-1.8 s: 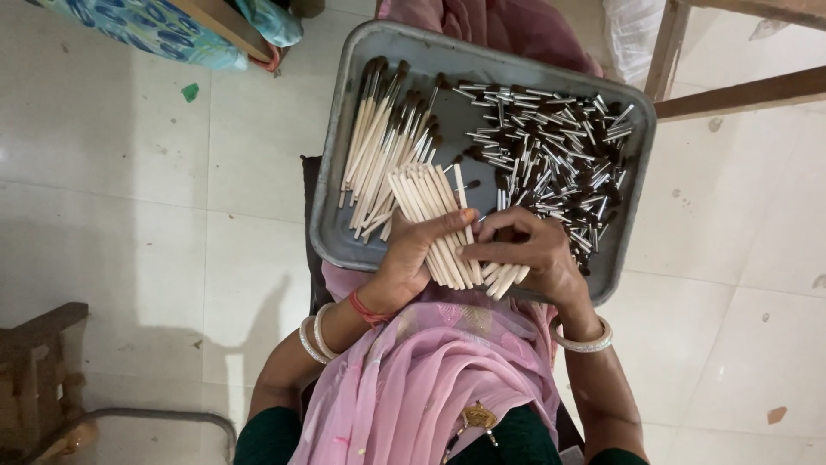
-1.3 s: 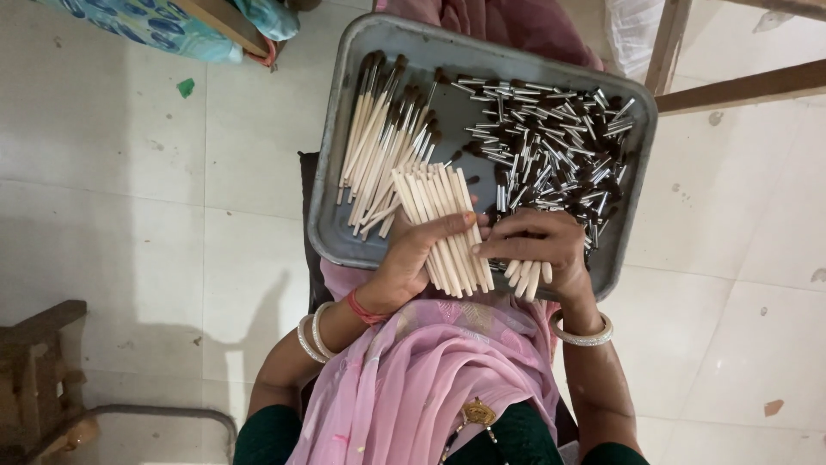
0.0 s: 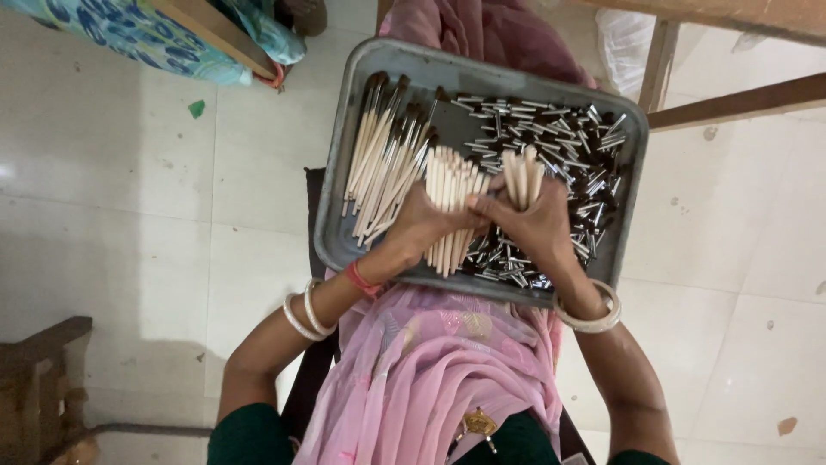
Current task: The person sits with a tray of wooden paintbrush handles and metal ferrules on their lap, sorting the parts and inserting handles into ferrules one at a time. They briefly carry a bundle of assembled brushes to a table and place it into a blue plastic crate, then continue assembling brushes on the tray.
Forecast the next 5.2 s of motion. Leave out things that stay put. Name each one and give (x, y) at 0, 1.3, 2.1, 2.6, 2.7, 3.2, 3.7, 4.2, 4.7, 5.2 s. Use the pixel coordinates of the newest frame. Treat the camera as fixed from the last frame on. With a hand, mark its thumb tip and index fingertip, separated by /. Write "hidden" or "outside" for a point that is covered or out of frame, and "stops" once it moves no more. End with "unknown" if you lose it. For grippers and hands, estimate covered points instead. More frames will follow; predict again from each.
fanned bunch of wooden handles: (452, 207) (447, 222) (441, 209) (448, 215) (442, 211) (434, 200) (438, 203) (443, 209) (439, 207) (435, 200)
bundle of wooden handles: (521, 187) (567, 167) (532, 178) (522, 183) (525, 180) (565, 190) (593, 184) (540, 178) (541, 175) (517, 214)
left hand: (482, 222)/(479, 196) (470, 233)/(474, 204) (466, 203)/(469, 189) (477, 215)/(475, 188) (470, 211)/(467, 189) (455, 190)/(455, 168) (461, 198)/(467, 175) (471, 202)/(473, 188) (467, 199)/(472, 185) (459, 190)/(457, 167)
right hand: (476, 199)/(489, 192) (571, 132)/(547, 142) (513, 170)/(509, 176) (476, 195)/(484, 184) (479, 190)/(488, 186) (500, 210)/(507, 196) (555, 174)/(549, 180) (516, 166)/(521, 174) (519, 163)/(526, 154) (482, 222)/(476, 202)

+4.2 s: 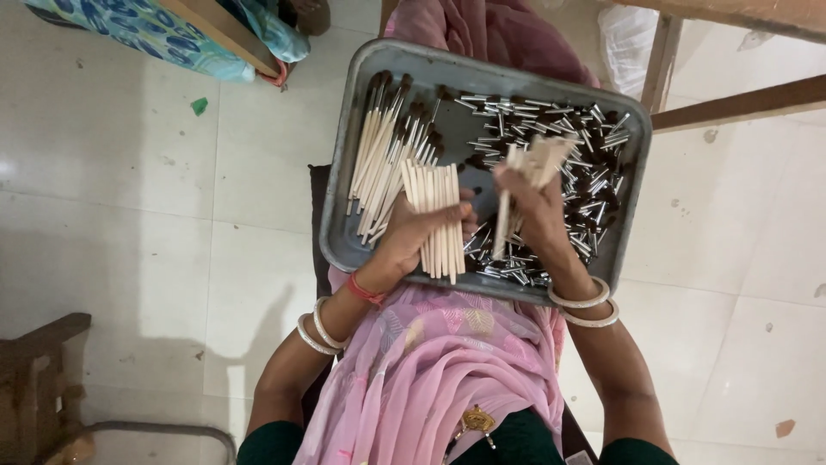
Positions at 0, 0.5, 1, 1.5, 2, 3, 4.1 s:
fanned bunch of wooden handles: (436, 217) (433, 215) (428, 208) (432, 212) (443, 222) (436, 212) (412, 199)
bundle of wooden handles: (530, 185) (531, 182) (508, 221) (496, 239) (578, 183) (548, 193) (547, 158)
left hand: (463, 209)/(465, 196) (460, 207)/(465, 193) (452, 198)/(450, 176) (454, 198)/(451, 178) (461, 222)/(475, 199) (459, 207)/(466, 183) (430, 181)/(433, 169)
right hand: (507, 174)/(512, 181) (509, 171)/(516, 162) (475, 229)/(468, 209) (475, 247)/(459, 228) (557, 173)/(546, 170) (500, 199)/(512, 185) (517, 153)/(514, 142)

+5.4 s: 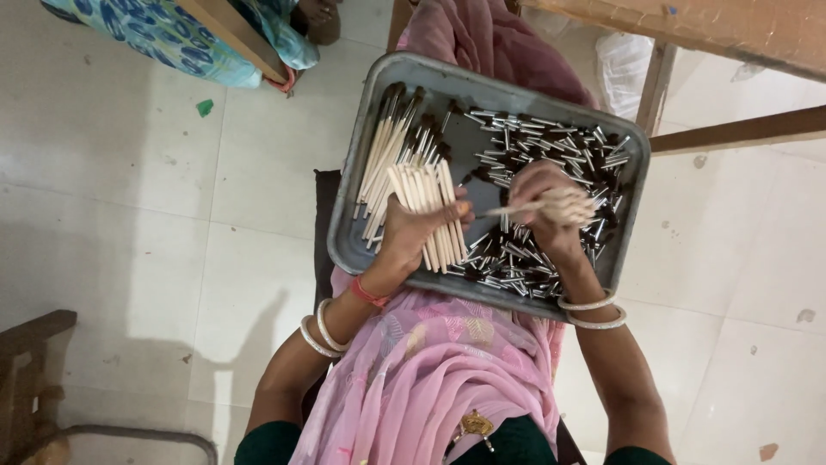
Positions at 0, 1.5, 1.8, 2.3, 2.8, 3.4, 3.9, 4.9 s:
bundle of wooden handles: (558, 207) (495, 238) (495, 241) (552, 167) outside (750, 19) (500, 180) (546, 168)
right hand: (522, 202)/(519, 200) (483, 248)/(463, 227) (488, 248)/(470, 225) (547, 140)/(536, 135) outside outside (470, 198)/(473, 191) (513, 173)/(513, 168)

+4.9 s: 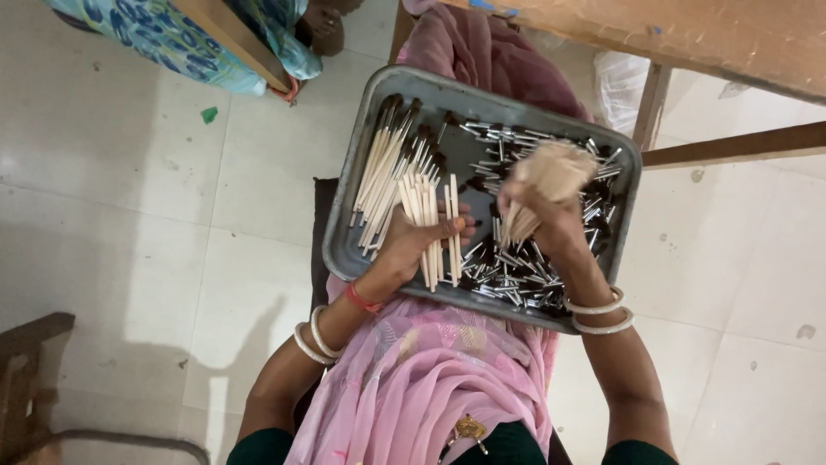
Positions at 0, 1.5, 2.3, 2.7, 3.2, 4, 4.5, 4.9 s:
fanned bunch of wooden handles: (431, 229) (430, 226) (428, 224) (439, 226) (444, 215) (433, 218) (447, 218) (435, 212)
bundle of wooden handles: (545, 187) (481, 261) (636, 128) outside (511, 188) (572, 168) (509, 181) (540, 175)
left hand: (459, 223)/(461, 209) (444, 204)/(456, 197) (443, 216)/(456, 212) (457, 221)/(470, 228) (462, 221)/(475, 230) (448, 200)/(462, 193) (459, 213)/(474, 210) (442, 195)/(462, 198)
right hand: (512, 190)/(512, 185) (465, 268)/(455, 245) (625, 120)/(622, 76) outside (470, 202)/(482, 183) (525, 179)/(542, 155) (475, 200)/(484, 181) (501, 193)/(504, 171)

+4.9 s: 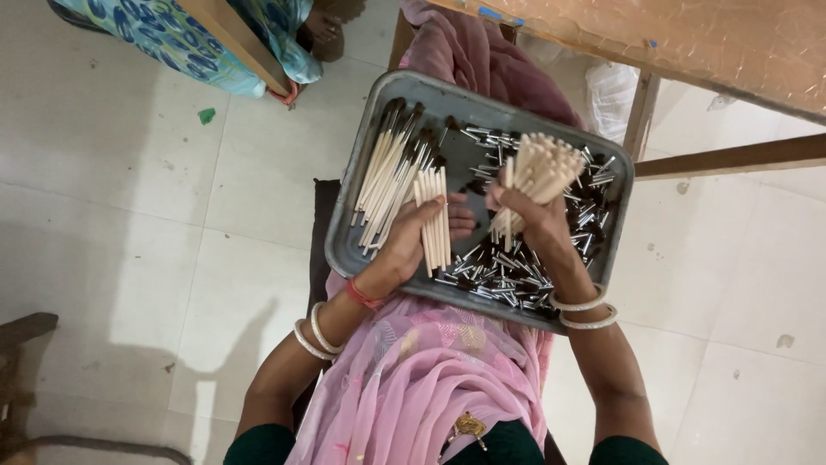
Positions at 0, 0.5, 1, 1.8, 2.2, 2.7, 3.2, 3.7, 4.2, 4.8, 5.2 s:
fanned bunch of wooden handles: (434, 217) (438, 220) (447, 225) (455, 234) (456, 237) hidden hidden hidden hidden hidden hidden
bundle of wooden handles: (536, 182) (480, 251) (535, 185) (500, 198) (499, 195) (537, 187) (503, 202) outside outside outside outside
left hand: (441, 200)/(461, 203) (445, 205)/(463, 205) (455, 218)/(474, 214) (467, 228)/(477, 242) (467, 225)/(480, 242) (435, 196)/(461, 201) (412, 198)/(422, 159) (426, 211)/(428, 198) (496, 227)/(507, 204) outside outside
right hand: (499, 199)/(501, 179) (470, 243)/(455, 240) (511, 186)/(522, 162) (459, 214)/(466, 212) (460, 215)/(466, 209) (504, 197)/(516, 162) (476, 216)/(474, 176) outside outside outside outside

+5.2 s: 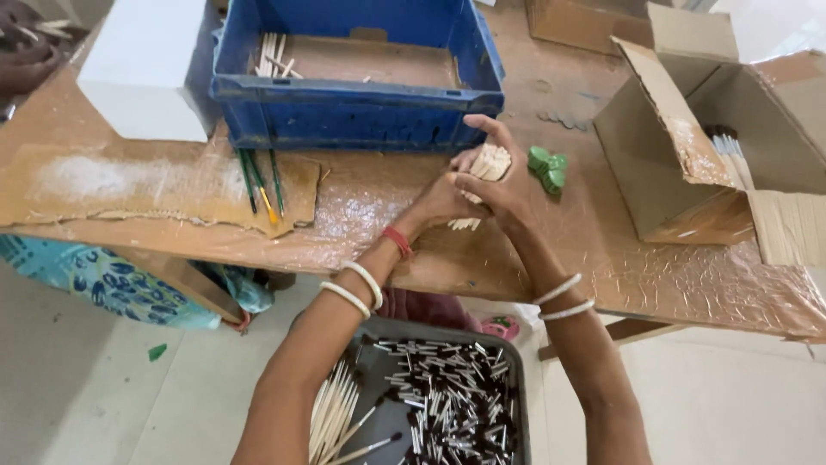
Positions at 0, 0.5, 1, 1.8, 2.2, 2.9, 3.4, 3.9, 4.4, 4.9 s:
bundle of wooden handles: (480, 185) (472, 185) (470, 175) (466, 180) (471, 188) (458, 210) (298, 146) (176, 94) (181, 108) (182, 95)
white box: (152, 67) (152, 67) (152, 67) (152, 67) (152, 67) (155, 131) (146, 113) (15, 102) (15, 96) (31, 107)
left hand: (489, 216)/(492, 172) (484, 220)/(487, 168) (480, 208)/(479, 166) (471, 210)/(464, 173) (278, 173)/(241, 146) (234, 132)/(181, 106) (164, 151)/(101, 157) (52, 190)/(51, 189) (48, 184)/(44, 186) (58, 186)/(50, 190)
right hand: (450, 183)/(465, 121) (435, 169)/(444, 138) (438, 161)/(448, 144) (436, 160)/(438, 148) (452, 160)/(451, 155) (443, 173)/(445, 171) (269, 106)/(273, 102) (141, 54)/(135, 48) (149, 73)/(142, 68) (143, 62)/(137, 60)

